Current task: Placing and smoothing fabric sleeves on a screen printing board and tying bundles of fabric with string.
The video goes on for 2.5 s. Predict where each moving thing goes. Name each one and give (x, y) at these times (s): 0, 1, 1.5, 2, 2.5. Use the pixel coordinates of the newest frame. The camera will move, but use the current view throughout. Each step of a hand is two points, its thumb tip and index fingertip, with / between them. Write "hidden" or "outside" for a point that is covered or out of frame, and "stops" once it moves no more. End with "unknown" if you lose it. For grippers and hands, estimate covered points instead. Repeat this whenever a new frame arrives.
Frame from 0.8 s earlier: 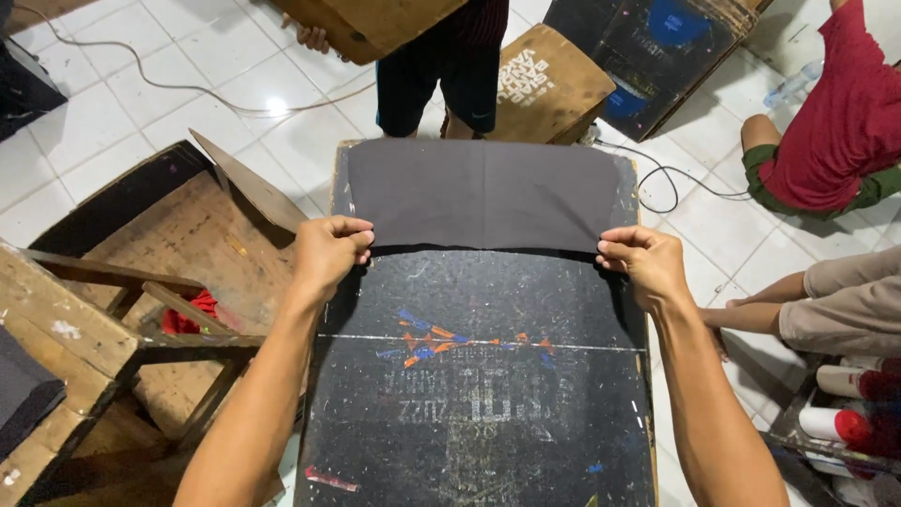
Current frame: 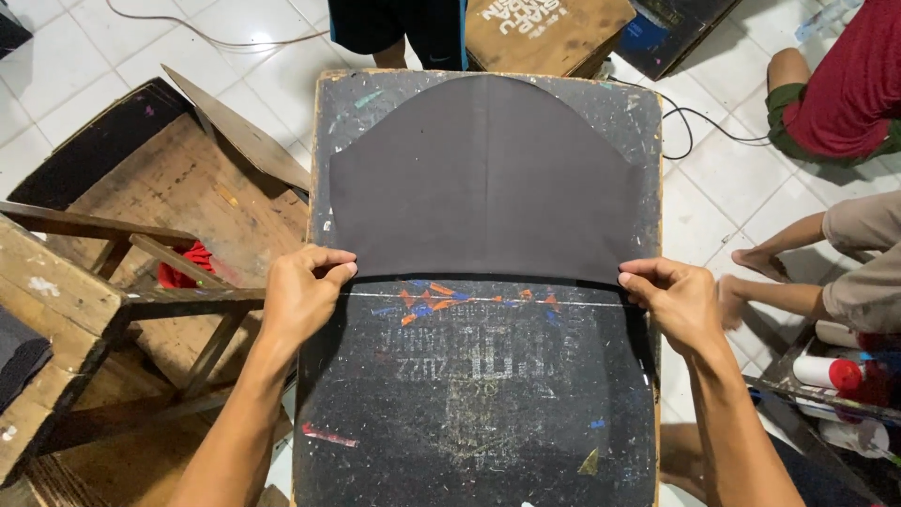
dark gray fabric sleeve: (487, 186) (486, 199) stops
left hand: (351, 268)/(353, 258) (338, 221)/(324, 198) (353, 186)/(340, 177) (346, 185)/(338, 186) (341, 179)/(331, 184)
right hand: (622, 281)/(626, 268) (634, 236)/(645, 220) (618, 204)/(637, 174) (636, 197)/(644, 190) (641, 197)/(647, 202)

